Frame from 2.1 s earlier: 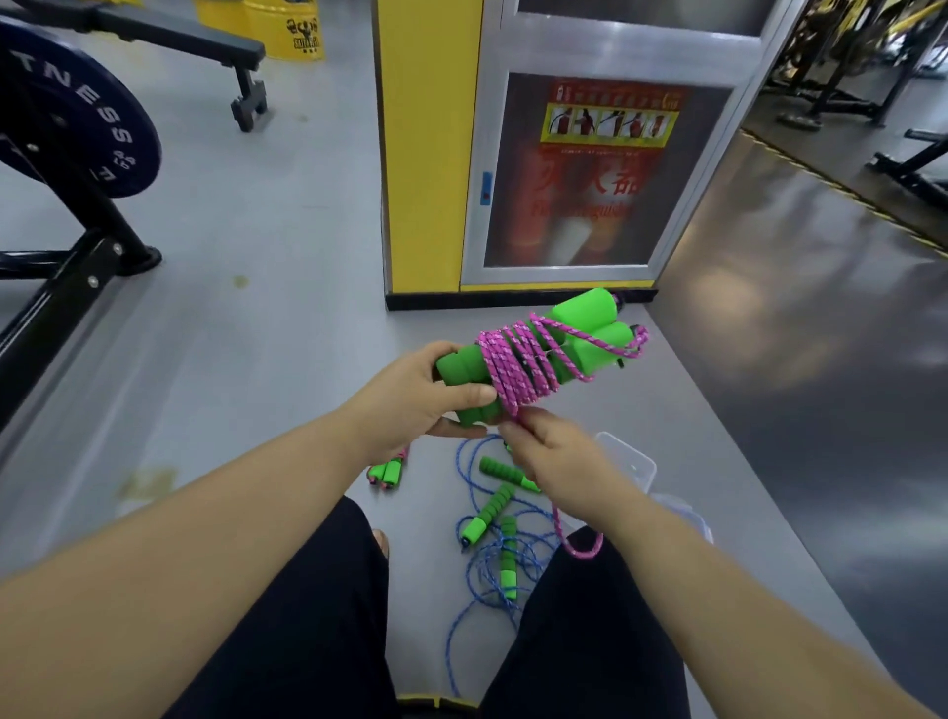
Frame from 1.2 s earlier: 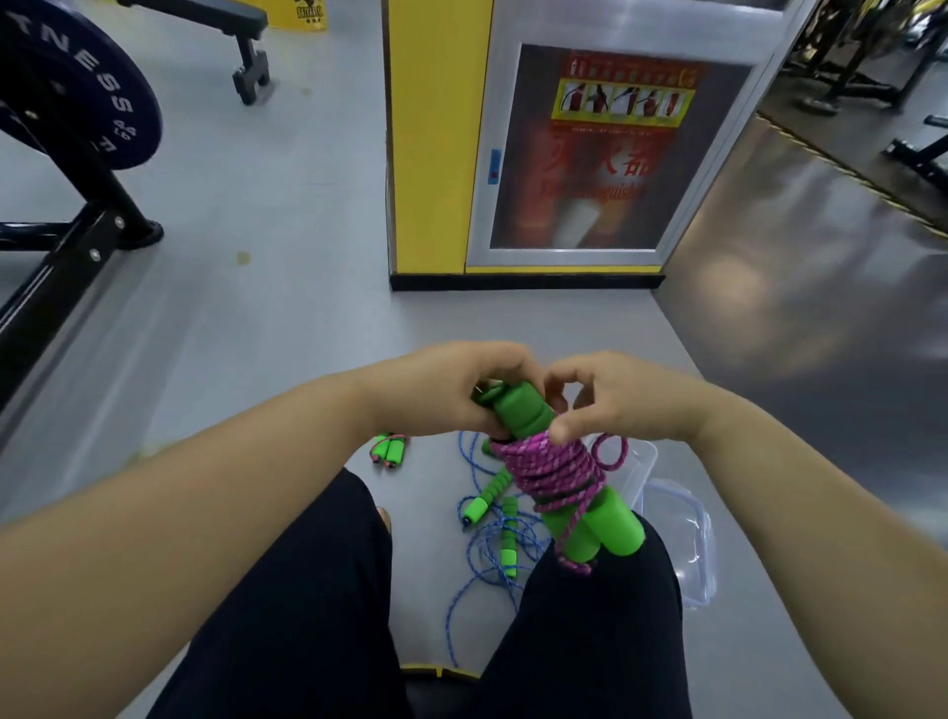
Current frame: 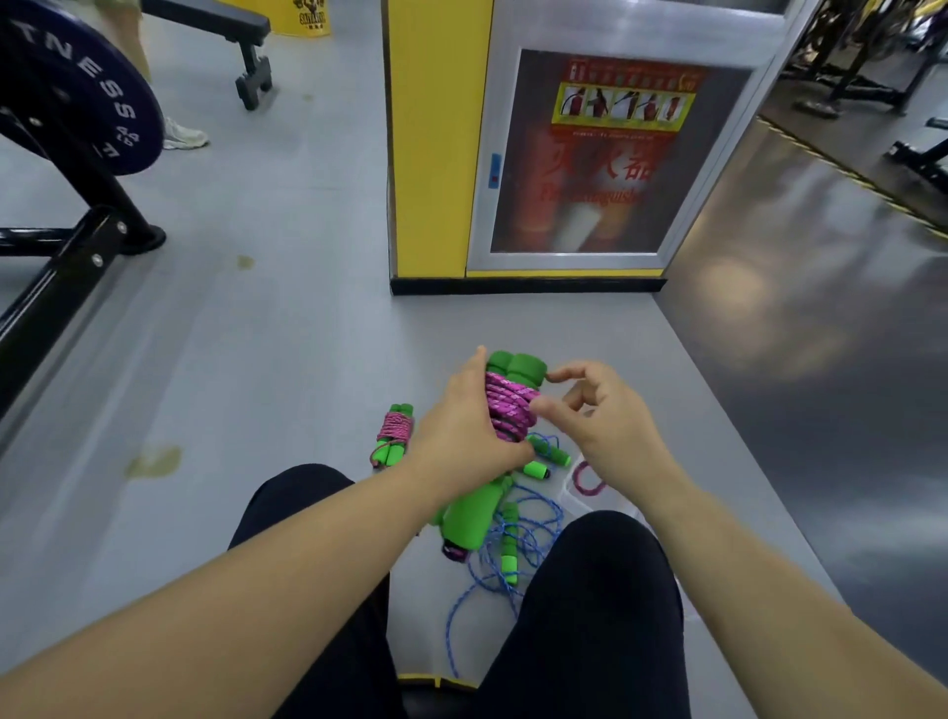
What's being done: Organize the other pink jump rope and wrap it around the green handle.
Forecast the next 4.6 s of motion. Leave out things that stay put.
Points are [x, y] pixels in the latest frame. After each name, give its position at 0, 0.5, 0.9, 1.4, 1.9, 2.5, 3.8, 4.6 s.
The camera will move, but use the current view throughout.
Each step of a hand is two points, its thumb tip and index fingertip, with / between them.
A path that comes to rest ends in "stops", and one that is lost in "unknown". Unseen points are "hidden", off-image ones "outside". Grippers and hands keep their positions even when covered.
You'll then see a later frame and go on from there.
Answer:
pink jump rope with green handles: [504, 415] [508, 396] [511, 438] [493, 441] [502, 436] [509, 410] [485, 413] [508, 429]
left hand: [535, 444]/[486, 333] [549, 426]/[495, 320] [530, 432]/[543, 385] [529, 421]/[527, 399] [515, 397]/[551, 424] [497, 356]/[485, 333] [520, 407]/[491, 343] [515, 371]/[530, 364]
right hand: [527, 394]/[540, 390] [559, 398]/[538, 424] [563, 397]/[559, 447] [539, 395]/[520, 412] [554, 365]/[511, 412] [553, 363]/[540, 415] [530, 380]/[534, 433] [583, 380]/[554, 419]

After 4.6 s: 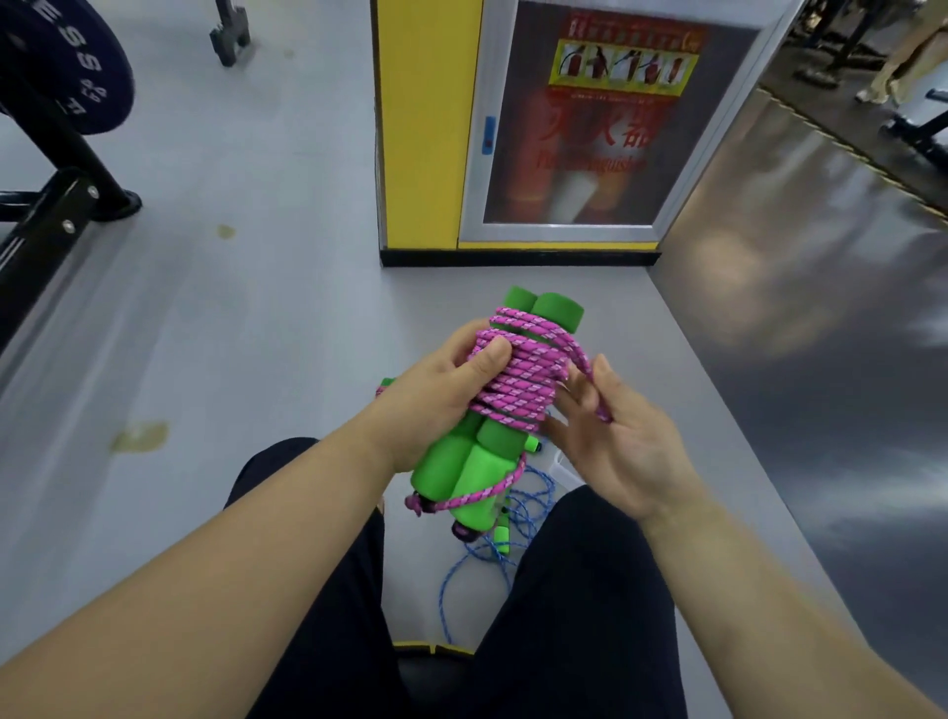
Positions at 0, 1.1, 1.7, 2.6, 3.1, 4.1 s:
pink jump rope with green handles: [507, 400] [489, 392] [490, 401] [478, 422] [481, 416] [478, 403]
left hand: [515, 340]/[529, 334] [514, 373]/[525, 332] [511, 378]/[528, 335] [503, 390]/[507, 365] [504, 377]/[510, 352] [500, 358]/[504, 338]
right hand: [586, 350]/[556, 389] [526, 336]/[530, 374] [548, 319]/[547, 307] [510, 365]/[517, 357] [518, 349]/[504, 358] [526, 329]/[518, 312]

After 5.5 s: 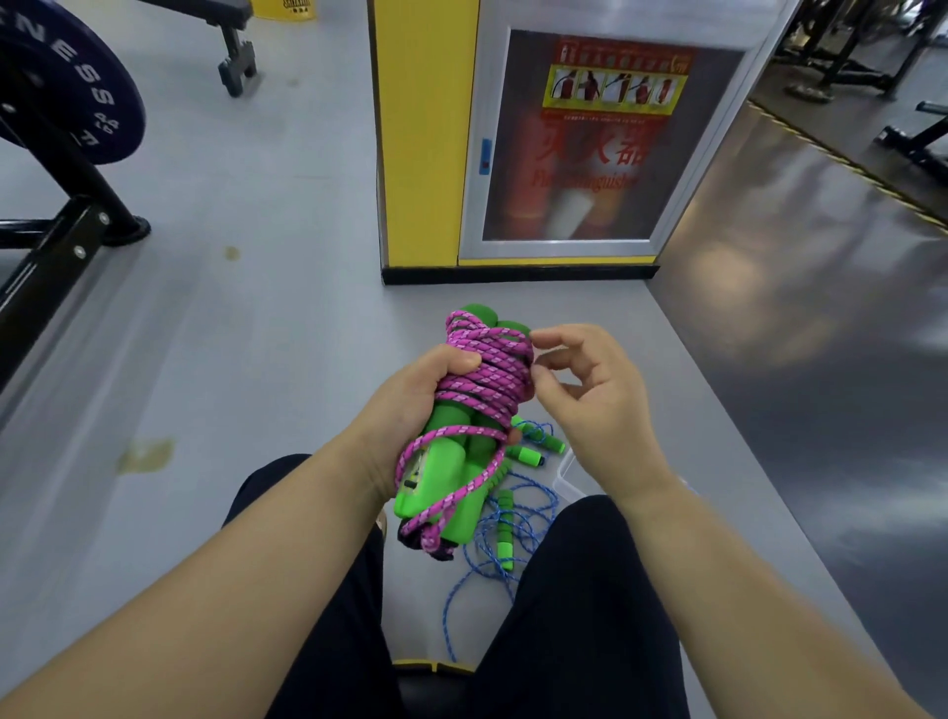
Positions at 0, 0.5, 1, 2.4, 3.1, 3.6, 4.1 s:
pink jump rope with green handles: [471, 415] [475, 425] [479, 428] [480, 437] [485, 427] [472, 429] [475, 426]
left hand: [489, 372]/[517, 379] [498, 375]/[535, 390] [509, 390]/[527, 396] [508, 389]/[516, 409] [512, 374]/[506, 362] [499, 387]/[500, 374] [501, 381]/[513, 383]
right hand: [530, 366]/[528, 338] [526, 359]/[531, 364] [523, 356]/[529, 350] [528, 370]/[524, 372] [524, 360]/[540, 332] [509, 373]/[524, 351] [511, 370]/[516, 372]

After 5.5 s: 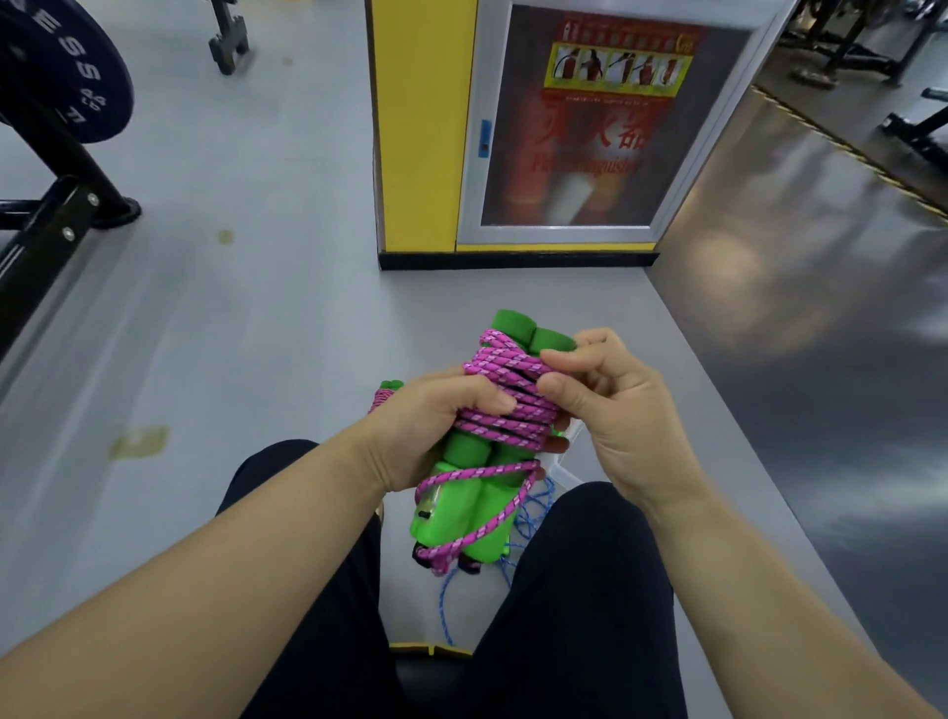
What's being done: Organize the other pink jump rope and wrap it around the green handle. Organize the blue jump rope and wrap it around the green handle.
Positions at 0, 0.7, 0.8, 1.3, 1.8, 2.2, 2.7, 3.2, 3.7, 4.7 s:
pink jump rope with green handles: [493, 430] [497, 432] [497, 433] [470, 418] [450, 410] [425, 409] [410, 427] [408, 410] [409, 428] [409, 428]
blue jump rope with green handles: [528, 438] [528, 438] [528, 438] [528, 438] [528, 438] [528, 438] [528, 438] [519, 446] [474, 463] [458, 407]
left hand: [513, 425]/[541, 401] [542, 464]/[527, 440] [535, 459]/[524, 444] [508, 416]/[497, 417] [478, 417]/[475, 414] [442, 418]/[444, 419] [407, 440]/[404, 438] [403, 435]/[399, 429] [472, 418]/[468, 424] [431, 376]/[419, 368]
right hand: [545, 383]/[536, 360] [513, 351]/[515, 350] [514, 358]/[513, 354] [501, 391]/[511, 385] [474, 388]/[491, 378] [436, 382]/[437, 381] [419, 421]/[432, 426] [461, 437]/[469, 416] [459, 429]/[462, 426] [535, 390]/[522, 393]

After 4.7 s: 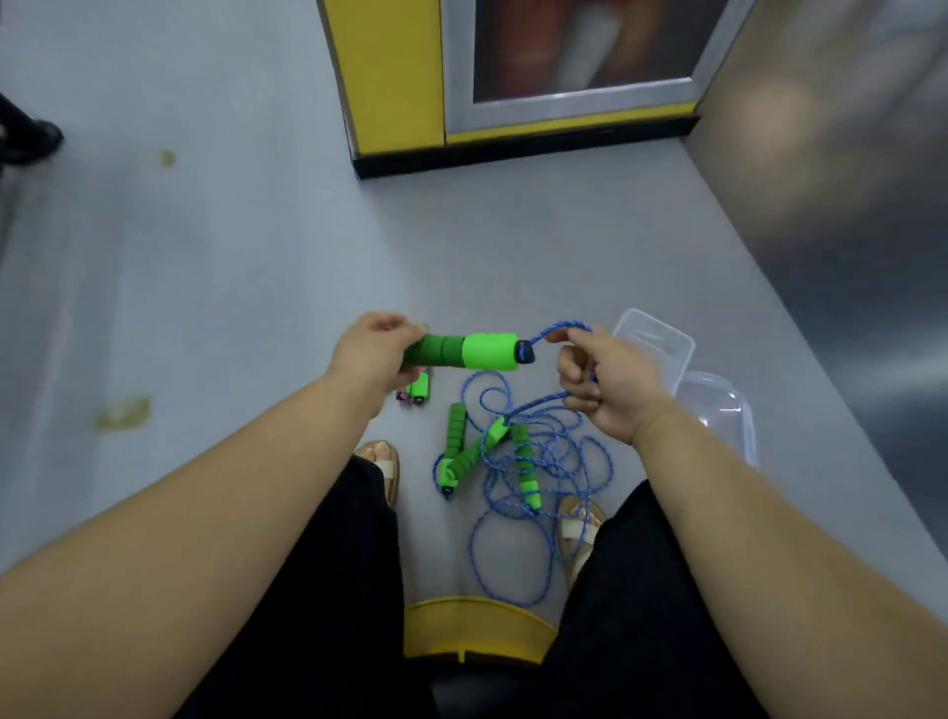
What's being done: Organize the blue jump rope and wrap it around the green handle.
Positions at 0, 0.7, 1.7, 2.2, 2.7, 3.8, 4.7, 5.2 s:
blue jump rope with green handles: [467, 351] [343, 280] [368, 337] [258, 368] [468, 357] [414, 321] [452, 359] [403, 299]
left hand: [424, 327]/[408, 315] [342, 174]/[331, 189] [507, 447]/[566, 360] [286, 323]/[272, 325] [545, 346]/[536, 327] [493, 246]/[475, 273] [519, 330]/[512, 338] [418, 231]/[401, 237]
right hand: [566, 332]/[549, 340] [677, 350]/[679, 372] [461, 385]/[500, 271] [664, 342]/[659, 385] [611, 203]/[551, 231] [556, 388]/[566, 391] [617, 172]/[567, 220] [483, 450]/[479, 460]

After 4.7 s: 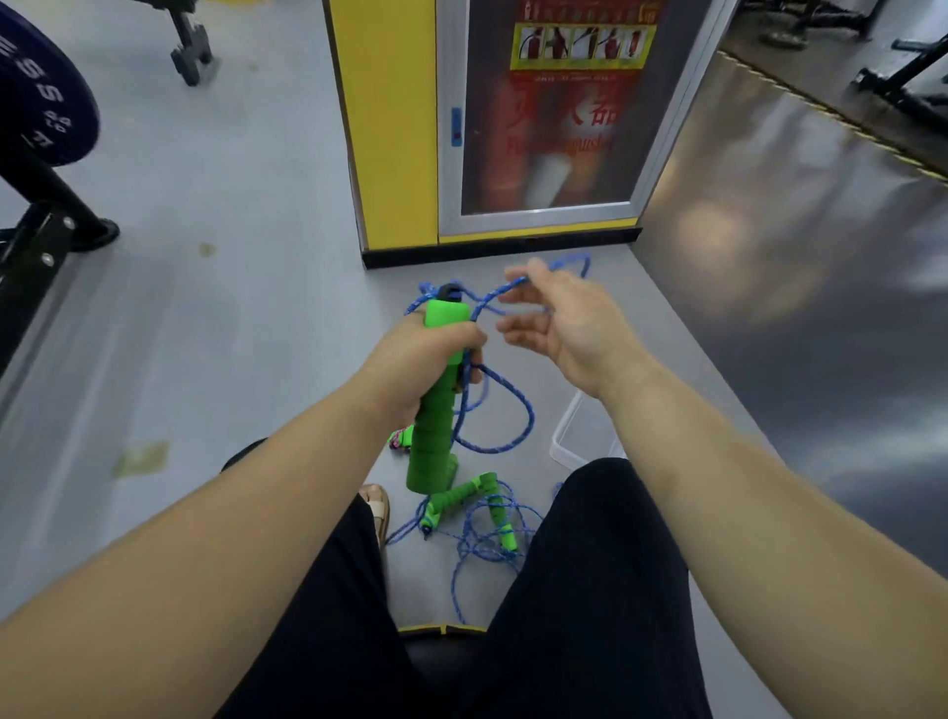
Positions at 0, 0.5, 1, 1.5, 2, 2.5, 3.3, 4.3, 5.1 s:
blue jump rope with green handles: [441, 385] [406, 345] [423, 403] [443, 377] [395, 389] [454, 390] [368, 382] [462, 382] [449, 418]
left hand: [481, 340]/[476, 342] [427, 285]/[419, 285] [501, 358]/[468, 349] [474, 322]/[470, 327] [437, 327]/[418, 338] [484, 342]/[478, 344] [400, 331]/[387, 339] [470, 317]/[462, 323] [496, 346]/[475, 367]
right hand: [529, 258]/[505, 281] [461, 426]/[458, 433] [504, 282]/[501, 320] [523, 428]/[515, 417] [551, 389]/[559, 417] [540, 284]/[519, 310] [546, 419]/[545, 435] [475, 452]/[484, 382] [517, 356]/[498, 374]

